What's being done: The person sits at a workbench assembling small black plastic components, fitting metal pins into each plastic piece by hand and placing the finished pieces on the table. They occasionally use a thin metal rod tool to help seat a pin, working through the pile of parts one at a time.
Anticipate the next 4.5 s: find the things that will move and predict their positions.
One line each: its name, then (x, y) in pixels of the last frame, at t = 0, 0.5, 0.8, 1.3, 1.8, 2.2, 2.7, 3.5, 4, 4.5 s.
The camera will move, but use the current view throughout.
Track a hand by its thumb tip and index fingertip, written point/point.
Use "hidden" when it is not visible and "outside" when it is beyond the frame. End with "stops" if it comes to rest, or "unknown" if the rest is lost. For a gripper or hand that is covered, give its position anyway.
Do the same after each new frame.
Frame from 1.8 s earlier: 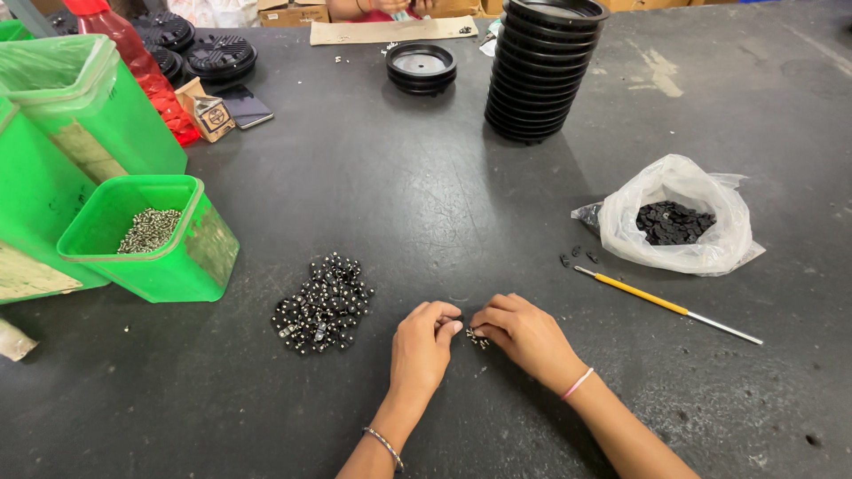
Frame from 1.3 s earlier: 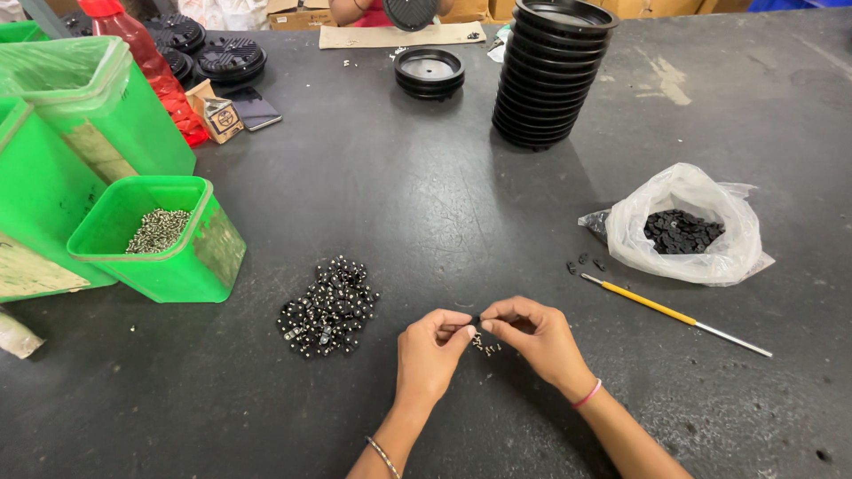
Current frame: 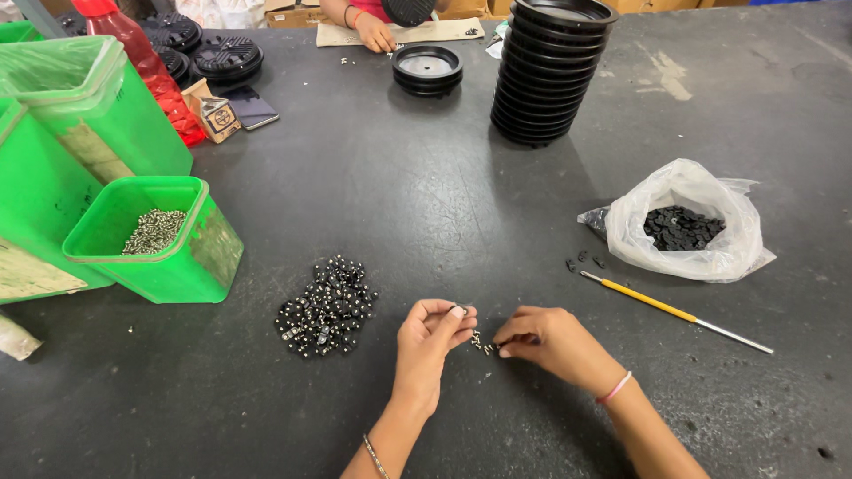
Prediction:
small bunch of metal pins: (483, 343) (483, 343) (483, 343) (483, 343) (483, 343) (483, 343) (483, 343) (482, 342) (514, 305) (531, 307)
small black plastic piece: (463, 310) (480, 316) (482, 319) (484, 323) (484, 326) (330, 286) hidden hidden hidden hidden
tiny metal pin: (497, 347) (488, 315) (484, 318) (486, 321) (486, 324) hidden hidden hidden hidden hidden
left hand: (455, 311)/(457, 308) (475, 325)/(473, 317) (480, 329)/(478, 322) (484, 332)/(482, 327) (482, 331)/(482, 325) (335, 294)/(332, 280) (350, 281)/(344, 282) (401, 287)/(398, 281) (428, 298)/(426, 292) (444, 308)/(442, 302)
right hand: (505, 353)/(499, 343) (498, 324)/(494, 316) (495, 323)/(492, 315) (496, 325)/(488, 316) (494, 326)/(485, 315) (509, 310)/(497, 295) (515, 302)/(505, 293) (478, 340)/(474, 319) (512, 309)/(508, 300) (631, 239)/(620, 217)

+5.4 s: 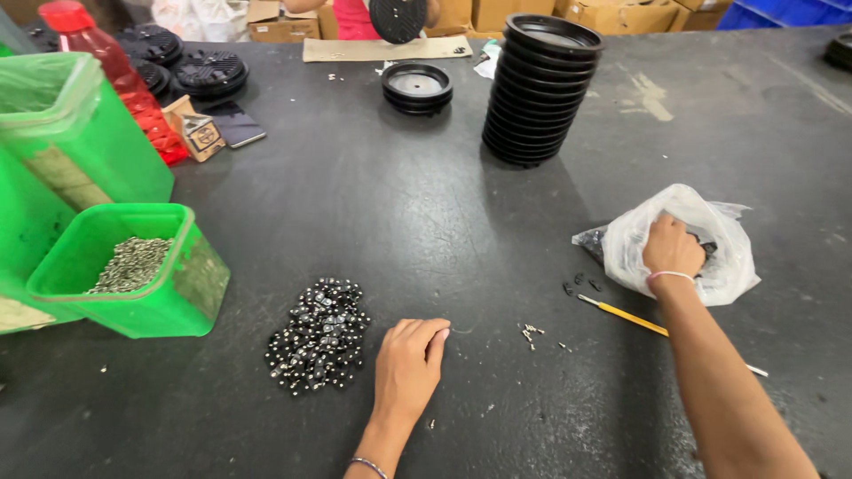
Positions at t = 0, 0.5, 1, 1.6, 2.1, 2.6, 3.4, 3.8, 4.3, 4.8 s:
handful of black plastic pieces: (679, 243) (710, 233) (466, 300) (457, 336) (465, 329) stops
small black plastic piece: hidden hidden hidden hidden hidden hidden hidden (450, 345) (473, 338) (478, 339)
left hand: (444, 332)/(443, 326) (440, 322)/(437, 313) (406, 302)/(413, 284) (417, 303)/(421, 285) (416, 305)/(421, 290) (444, 317)/(443, 310) (448, 356)/(440, 343) (453, 350)/(445, 338) (468, 341)/(470, 333) (476, 347)/(476, 338)
right hand: (650, 209)/(660, 217) (701, 178)/(695, 210) (451, 264)/(462, 296) (479, 241)/(480, 279) (728, 169)/(705, 198) (615, 240)/(603, 254) (557, 298)/(553, 310) (558, 294)/(552, 305) (544, 333)/(539, 322) (525, 336)/(525, 326)

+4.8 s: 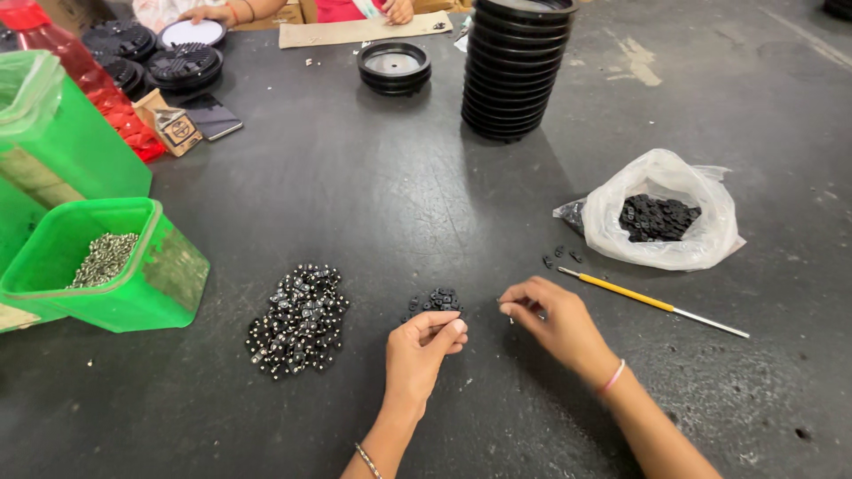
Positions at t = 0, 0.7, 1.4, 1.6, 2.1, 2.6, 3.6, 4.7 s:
small black plastic piece: (461, 317) (474, 324) (476, 319) (456, 312) (441, 308) (441, 313) (473, 322) (477, 325)
tiny metal pin: (499, 302) (478, 323) (479, 319) (457, 313) hidden hidden hidden hidden
tiny metal pin: hidden hidden hidden hidden hidden (507, 315) (477, 321) (480, 323)
left hand: (459, 325)/(460, 316) (473, 333)/(470, 325) (470, 329)/(471, 317) (447, 318)/(450, 312) (442, 314)/(447, 307) (444, 315)/(447, 314) (477, 330)/(468, 324) (475, 331)/(475, 315)
right hand: (506, 311)/(507, 302) (487, 329)/(487, 321) (489, 328)/(480, 309) (534, 283)/(525, 272) (516, 323)/(514, 314) (513, 324)/(511, 315) (487, 327)/(483, 317) (487, 320)/(474, 321)

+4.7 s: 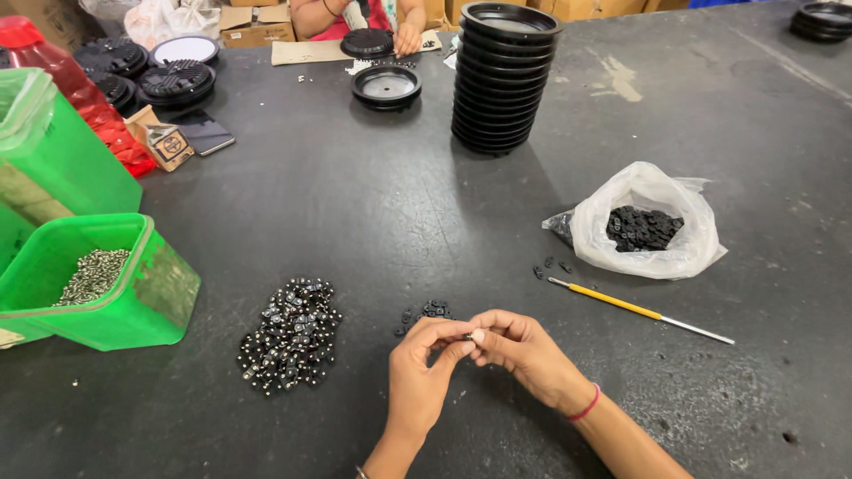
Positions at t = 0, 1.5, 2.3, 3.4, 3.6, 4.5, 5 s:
thin metal rod with yellow grip: (640, 310) (545, 316) (545, 318) (538, 324) (539, 319) (534, 321) (531, 319)
small black plastic piece: (470, 337) (436, 316) stops
left hand: (468, 343)/(468, 328) (430, 322)/(437, 312) (431, 321)/(437, 312) unknown
right hand: (479, 332)/(467, 333) (495, 326)/(489, 309) (496, 326)/(490, 311) (493, 332)/(496, 314) (499, 326)/(499, 314) stops

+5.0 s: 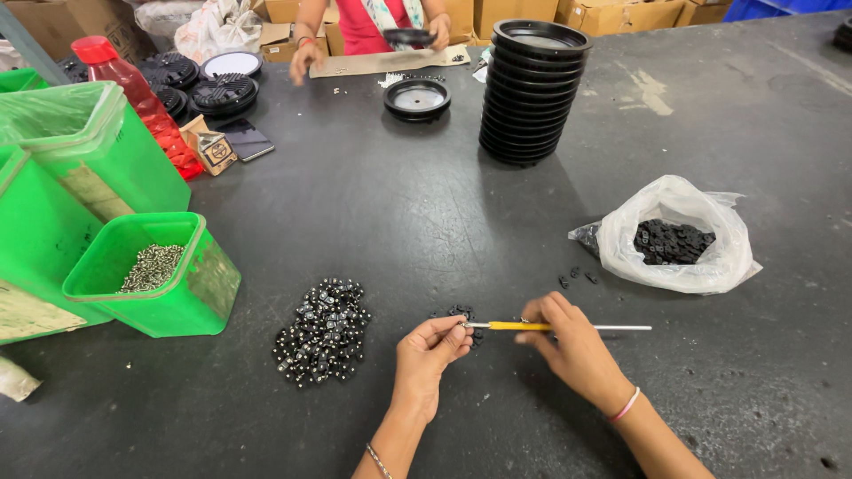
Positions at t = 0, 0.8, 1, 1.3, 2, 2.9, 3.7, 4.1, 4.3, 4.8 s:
thin metal rod with yellow grip: (556, 326) (556, 329) (561, 327) (634, 309) (636, 317) stops
small black plastic piece: (462, 323) (462, 325) (469, 329) (355, 303) hidden hidden hidden hidden hidden hidden
small black plastic piece: hidden hidden hidden hidden (434, 355) (485, 338) (487, 344) (489, 344) (491, 342) (494, 336)
left hand: (461, 329)/(465, 320) (461, 330)/(464, 321) (467, 330)/(470, 321) (351, 308)/(344, 297) (438, 360)/(434, 352) (481, 346)/(479, 338) (485, 350)/(483, 345) (486, 352)/(486, 346) (488, 351)/(489, 345) (487, 345)/(487, 334)
right hand: (524, 338)/(529, 320) (519, 341)/(527, 322) (534, 325)/(534, 321) (590, 300)/(593, 296) (553, 319)/(551, 309) (503, 343)/(498, 331) (498, 347)/(496, 339) (500, 350)/(495, 339) (503, 348)/(495, 340) (512, 336)/(501, 325)

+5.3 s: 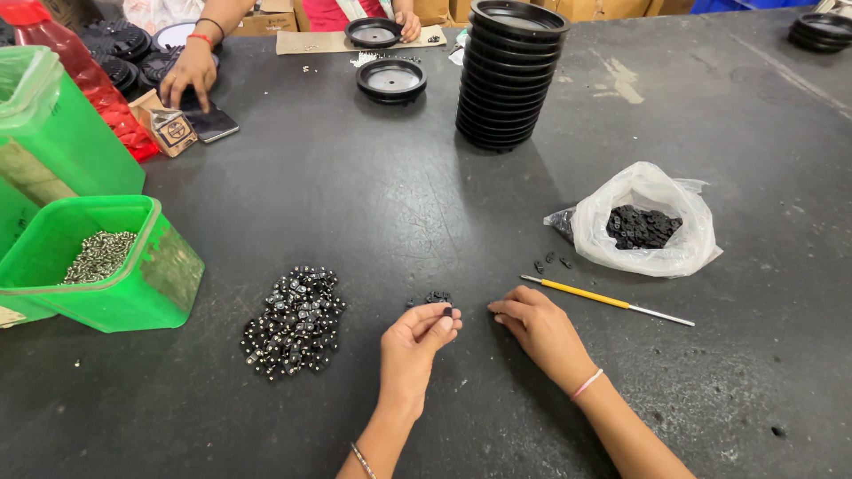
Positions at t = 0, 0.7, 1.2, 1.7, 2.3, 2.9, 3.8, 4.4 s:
small black plastic piece: (449, 311) (458, 322) (460, 321) (465, 323) (469, 327) (337, 303) hidden hidden
tiny metal pin: hidden hidden (494, 312) (472, 320) (471, 325) hidden hidden hidden
left hand: (447, 320)/(448, 308) (455, 330)/(458, 317) (457, 328)/(459, 319) (462, 329)/(461, 322) (464, 335)/(466, 328) (331, 305)/(330, 302) (457, 340)/(452, 332) (460, 333)/(465, 327)
right hand: (499, 320)/(493, 307) (506, 319)/(498, 306) (504, 318)/(499, 308) (483, 327)/(482, 317) (480, 331)/(477, 317) (475, 329)/(469, 313) (479, 336)/(473, 326) (498, 320)/(489, 310)

